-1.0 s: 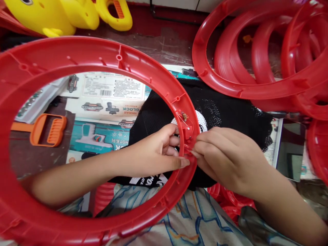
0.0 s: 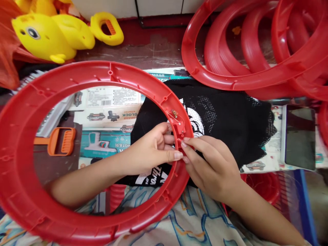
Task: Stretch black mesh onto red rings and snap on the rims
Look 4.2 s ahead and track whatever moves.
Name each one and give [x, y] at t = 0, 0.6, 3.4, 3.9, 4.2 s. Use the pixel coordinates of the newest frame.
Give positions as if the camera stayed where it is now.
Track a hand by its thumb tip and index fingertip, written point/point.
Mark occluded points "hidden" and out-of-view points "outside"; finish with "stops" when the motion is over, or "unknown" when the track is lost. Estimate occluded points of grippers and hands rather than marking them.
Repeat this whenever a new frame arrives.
red plastic ring: [95, 152] [87, 154] [157, 112] [177, 129] [190, 140]
black printed mesh disc: [197, 130] [197, 130] [324, 222] [222, 164] [222, 162]
left hand: [189, 159]/[184, 134] [180, 144]/[177, 119] [253, 108]/[235, 78] unknown
right hand: [186, 155]/[182, 145] [193, 146]/[190, 137] unknown

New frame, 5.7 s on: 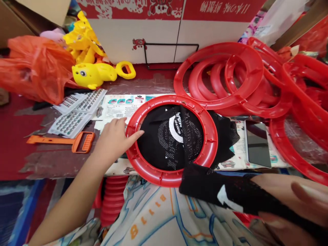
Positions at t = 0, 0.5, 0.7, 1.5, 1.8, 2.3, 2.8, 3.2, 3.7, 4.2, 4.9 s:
red plastic ring: [172, 140] [183, 138] [197, 142] [191, 144] [175, 137] [174, 141] [191, 148] stops
black printed mesh disc: hidden hidden hidden [201, 139] [193, 129] [194, 133] [193, 134] [193, 136] [200, 151] [199, 139] [198, 140]
left hand: [143, 131]/[134, 121] [152, 125]/[144, 116] [165, 123]/[157, 111] [190, 115]/[183, 120] [183, 100]/[179, 102] [166, 103]/[168, 94] [170, 102]/[180, 101] [183, 117]/[181, 124] [182, 154]/[182, 156] [188, 110]/[183, 113] [184, 108]/[179, 114]

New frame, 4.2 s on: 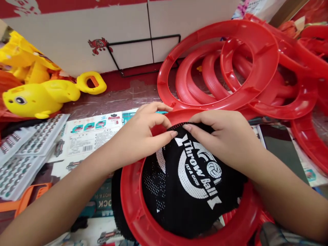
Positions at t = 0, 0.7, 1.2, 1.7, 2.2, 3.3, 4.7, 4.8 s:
red plastic ring: [190, 183] [190, 183] [190, 183] [190, 183] [190, 183] [183, 181] stops
black printed mesh disc: [199, 176] [198, 175] [197, 174] [196, 174] [197, 174] [188, 171] stops
left hand: [175, 130]/[170, 134] [170, 124]/[164, 135] [167, 125]/[161, 133] [174, 125]/[176, 127] [184, 121]/[177, 128] [164, 122]/[162, 126] [176, 120]/[174, 126] [175, 121]/[175, 125]
right hand: [187, 123]/[184, 127] [187, 128]/[178, 129] [184, 130]/[177, 130] [190, 123]/[189, 128] [193, 122]/[191, 123] [194, 121]/[200, 133] [192, 126]/[183, 126] [192, 126]/[183, 125]

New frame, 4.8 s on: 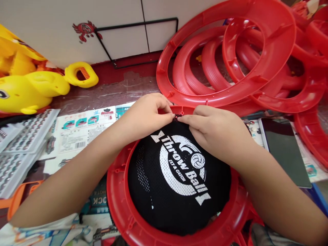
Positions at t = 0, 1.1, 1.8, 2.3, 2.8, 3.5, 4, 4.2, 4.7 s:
red plastic ring: [178, 179] [176, 177] [176, 178] [172, 177] [171, 179] stops
black printed mesh disc: [183, 168] [178, 167] [178, 167] [170, 168] [169, 168] [171, 168] [171, 169] [170, 170] [167, 169]
left hand: [172, 115]/[171, 120] [175, 112]/[171, 119] [179, 112]/[171, 120] [164, 110]/[158, 112] [175, 114]/[172, 117] [180, 113]/[171, 117] [176, 114]/[171, 117] [173, 113]/[174, 104] [182, 117]/[180, 118]
right hand: [190, 120]/[181, 119] [195, 116]/[180, 116] [195, 119]/[185, 119] [185, 121]/[178, 111] [193, 119]/[186, 118] [196, 120]/[181, 117] [197, 123]/[184, 120] [193, 123]/[183, 117] [194, 122]/[186, 120]

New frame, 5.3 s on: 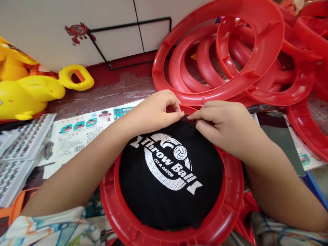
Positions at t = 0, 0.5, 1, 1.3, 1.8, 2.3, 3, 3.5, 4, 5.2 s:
red plastic ring: [172, 178] [172, 179] [172, 178] [160, 172] [173, 186] [171, 184] [159, 184] [161, 186] [166, 184] [163, 191]
black printed mesh disc: [170, 165] [171, 166] [170, 166] [152, 158] [158, 171] [156, 174] [154, 176] [155, 174] [158, 174] [155, 180]
left hand: [182, 113]/[178, 117] [185, 114]/[179, 118] [183, 112]/[177, 116] [156, 102]/[150, 108] [140, 124]/[141, 122] [139, 115]/[147, 114] [147, 115]/[145, 120] [149, 113]/[144, 120] [151, 114]/[147, 120] [154, 126]/[157, 128]
right hand: [199, 117]/[186, 121] [200, 118]/[187, 121] [201, 115]/[190, 117] [183, 151]/[182, 150] [154, 133]/[157, 121] [158, 128]/[160, 129] [164, 125]/[161, 124] [166, 123]/[158, 120] [168, 122]/[159, 120] [168, 124]/[168, 125]

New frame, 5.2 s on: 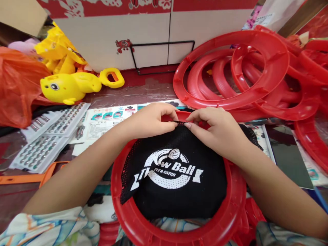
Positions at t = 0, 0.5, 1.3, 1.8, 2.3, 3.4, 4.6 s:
red plastic ring: [178, 180] [176, 179] [177, 179] [177, 178] [179, 180] [186, 178] [190, 175]
left hand: [176, 123]/[177, 126] [178, 119]/[173, 125] [175, 118]/[179, 117] [174, 118]/[178, 119] [174, 119]/[178, 120] [163, 125]/[161, 115] [178, 121]/[179, 120]
right hand: [187, 123]/[187, 125] [187, 122]/[187, 123] [193, 125]/[190, 121] [199, 123]/[195, 118] [202, 126]/[195, 123] [186, 132]/[194, 138] [201, 125]/[186, 124]

